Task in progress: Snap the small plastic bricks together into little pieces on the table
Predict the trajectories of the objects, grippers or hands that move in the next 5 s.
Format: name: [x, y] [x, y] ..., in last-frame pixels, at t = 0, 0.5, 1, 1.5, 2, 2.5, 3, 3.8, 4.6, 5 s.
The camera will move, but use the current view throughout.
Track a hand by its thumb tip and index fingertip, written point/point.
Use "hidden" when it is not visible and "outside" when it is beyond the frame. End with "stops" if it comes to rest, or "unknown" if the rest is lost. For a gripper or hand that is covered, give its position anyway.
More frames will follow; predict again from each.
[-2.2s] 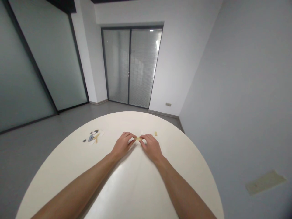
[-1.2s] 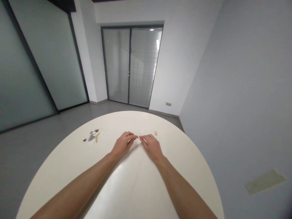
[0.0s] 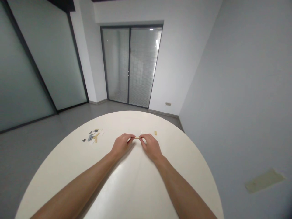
tan flat plastic brick: [137, 138] [137, 139] [138, 139] [138, 139] [138, 139] [138, 139] [137, 139] [137, 139] [147, 133] [150, 135]
right hand: [141, 139]/[139, 138] [139, 141]/[138, 141] [142, 140]/[139, 142] [142, 140]/[140, 141] [140, 140]/[140, 138] [140, 140]/[140, 138] [140, 141]/[138, 141] [140, 142]/[138, 140] [149, 136]/[149, 136] [150, 137]/[151, 139]

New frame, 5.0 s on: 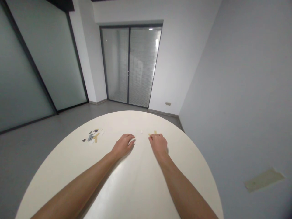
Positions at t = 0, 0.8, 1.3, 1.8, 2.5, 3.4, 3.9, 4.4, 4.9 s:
white plastic brick piece: [102, 133] [102, 133] [102, 133] [102, 133] [102, 133] hidden hidden [128, 135] [135, 141]
left hand: [134, 141]/[136, 139] [134, 142]/[136, 139] [134, 142]/[136, 139] [134, 142]/[136, 140] [124, 137]/[123, 133] [111, 133]/[105, 130] [116, 134]/[111, 134] [128, 139]/[129, 134] [131, 143]/[137, 139]
right hand: [150, 137]/[151, 139] [149, 138]/[152, 133] [150, 138]/[152, 133] [150, 138]/[152, 133] [143, 141]/[142, 139] [144, 141]/[142, 139] [143, 141]/[142, 139] [143, 141]/[142, 139] [141, 142]/[139, 141]

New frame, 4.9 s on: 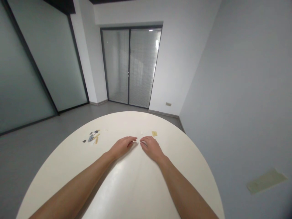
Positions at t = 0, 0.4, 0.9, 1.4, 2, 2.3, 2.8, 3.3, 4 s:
left hand: [132, 143]/[137, 140] [133, 146]/[140, 142] [134, 139]/[135, 140] stops

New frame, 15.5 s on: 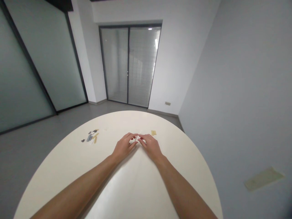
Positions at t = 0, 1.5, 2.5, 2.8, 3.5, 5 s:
left hand: [136, 141]/[138, 137] [135, 143]/[135, 141] [135, 140]/[135, 142] [135, 140]/[136, 142] [133, 141]/[135, 139] [135, 143]/[136, 143]
right hand: [139, 139]/[137, 136] [139, 143]/[135, 140] [139, 144]/[136, 140] [139, 143]/[137, 139] [139, 142]/[137, 140] [141, 143]/[138, 142]

